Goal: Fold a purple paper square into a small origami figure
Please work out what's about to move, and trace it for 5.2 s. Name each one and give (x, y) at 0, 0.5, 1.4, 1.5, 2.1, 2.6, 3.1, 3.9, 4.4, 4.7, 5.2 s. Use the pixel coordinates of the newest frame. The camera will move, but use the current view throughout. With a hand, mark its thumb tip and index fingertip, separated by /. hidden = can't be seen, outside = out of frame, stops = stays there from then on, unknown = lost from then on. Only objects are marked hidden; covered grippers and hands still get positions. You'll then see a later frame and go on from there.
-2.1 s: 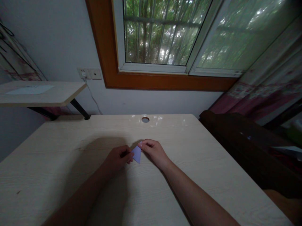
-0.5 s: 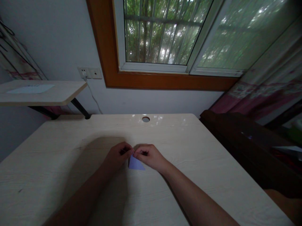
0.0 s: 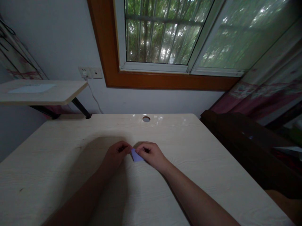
purple origami paper: (136, 156) (131, 146) (131, 145) (131, 145) (134, 151) (134, 151) (138, 146) (133, 150) (133, 150) (133, 149) (134, 145)
left hand: (131, 147)/(130, 150) (123, 140)/(123, 143) (122, 139)/(122, 141) (122, 139)/(122, 141) (134, 149)/(133, 151) (132, 148)/(132, 152) (131, 151)/(135, 144) (131, 147)/(130, 149) (131, 147)/(130, 150) (131, 146)/(129, 149) (134, 151)/(133, 155)
right hand: (136, 150)/(136, 153) (141, 144)/(140, 145) (141, 143)/(140, 144) (141, 143)/(140, 145) (139, 147)/(138, 148) (139, 147)/(139, 149) (145, 139)/(144, 144) (137, 148)/(137, 151) (137, 148)/(137, 152) (138, 147)/(138, 151) (140, 145)/(139, 146)

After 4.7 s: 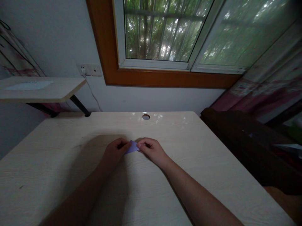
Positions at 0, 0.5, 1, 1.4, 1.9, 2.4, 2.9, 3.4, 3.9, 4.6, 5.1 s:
purple origami paper: (133, 147) (134, 143) (136, 145) (130, 139) (132, 145) (137, 138) (137, 138) (137, 145) (128, 137) (133, 141) (137, 137)
left hand: (131, 144)/(129, 146) (133, 148)/(132, 152) (134, 150)/(132, 152) (129, 144)/(128, 148) (132, 149)/(131, 151) (128, 143)/(127, 147) (129, 142)/(128, 139) (132, 148)/(132, 149) (126, 141)/(126, 144) (131, 148)/(130, 150) (122, 140)/(122, 142)
right hand: (138, 145)/(137, 148) (140, 142)/(139, 144) (137, 150)/(138, 152) (145, 140)/(143, 140) (137, 148)/(136, 152) (140, 143)/(140, 147) (140, 142)/(140, 146) (137, 149)/(137, 150) (146, 140)/(144, 139) (138, 145)/(137, 150) (141, 142)/(140, 146)

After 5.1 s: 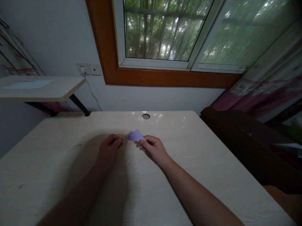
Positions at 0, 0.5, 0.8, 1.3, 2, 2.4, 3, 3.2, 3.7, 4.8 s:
purple origami paper: (136, 136) (136, 136) (135, 137) (135, 137) (135, 139) (134, 141) (134, 142) (134, 144) (130, 141) (130, 141)
left hand: (121, 139)/(122, 142) (125, 138)/(125, 139) (127, 140)/(127, 143) (127, 140)/(126, 144) (127, 141)/(128, 146) (131, 143)/(130, 145) (129, 142)/(131, 143) (131, 145)/(132, 142) (127, 141)/(128, 139) (126, 139)/(125, 135)
right hand: (141, 141)/(140, 145) (140, 141)/(139, 146) (140, 141)/(140, 132) (139, 143)/(136, 133) (138, 144)/(135, 142) (137, 144)/(135, 143) (141, 145)/(135, 144) (141, 145)/(134, 147) (136, 149)/(132, 144) (137, 147)/(133, 144)

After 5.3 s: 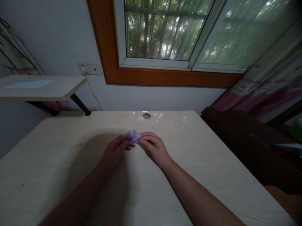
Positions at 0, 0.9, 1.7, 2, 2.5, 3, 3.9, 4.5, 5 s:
purple origami paper: (134, 137) (135, 137) (136, 141) (136, 142) (136, 142) (136, 142) (136, 142) (136, 144) (135, 147)
left hand: (128, 141)/(131, 139) (133, 146)/(133, 143) (134, 146)/(130, 146) (133, 147)/(131, 143) (135, 147)/(133, 144) (135, 148)/(132, 145) (135, 148)/(133, 144) (136, 149)/(133, 149) (135, 147)/(134, 142)
right hand: (141, 141)/(139, 140) (140, 143)/(138, 144) (139, 145)/(141, 147) (137, 147)/(141, 149) (139, 145)/(141, 147) (140, 143)/(142, 146) (139, 144)/(141, 145) (139, 143)/(140, 146) (137, 145)/(139, 148)

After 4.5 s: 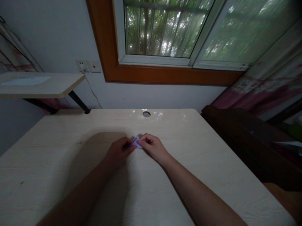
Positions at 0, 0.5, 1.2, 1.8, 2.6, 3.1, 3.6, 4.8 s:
purple origami paper: (136, 143) (135, 145) (134, 139) (135, 139) (135, 140) (132, 135) (132, 140) (135, 143)
left hand: (135, 147)/(133, 147) (134, 145)/(133, 140) (131, 140)/(128, 133) (131, 142)/(132, 136) (129, 138)/(131, 138) (129, 137)/(128, 138) (128, 139)/(127, 136) (130, 140)/(131, 139)
right hand: (138, 141)/(139, 144) (137, 143)/(138, 146) (137, 144)/(138, 143) (138, 143)/(138, 144) (138, 141)/(137, 143) (136, 145)/(134, 138) (137, 143)/(136, 145) (141, 140)/(138, 138)

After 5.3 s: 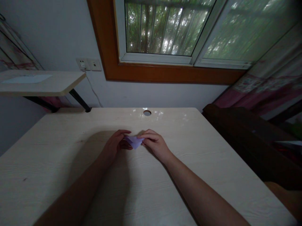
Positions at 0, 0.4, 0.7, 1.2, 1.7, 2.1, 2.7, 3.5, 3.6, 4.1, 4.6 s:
left hand: (125, 135)/(130, 133) (132, 139)/(131, 134) (133, 141)/(133, 135) (133, 140)/(130, 131) (135, 141)/(135, 142) (133, 141)/(133, 142) (133, 141)/(133, 142) (133, 140)/(133, 137) (133, 140)/(133, 136) (132, 139)/(135, 138) (132, 140)/(135, 139)

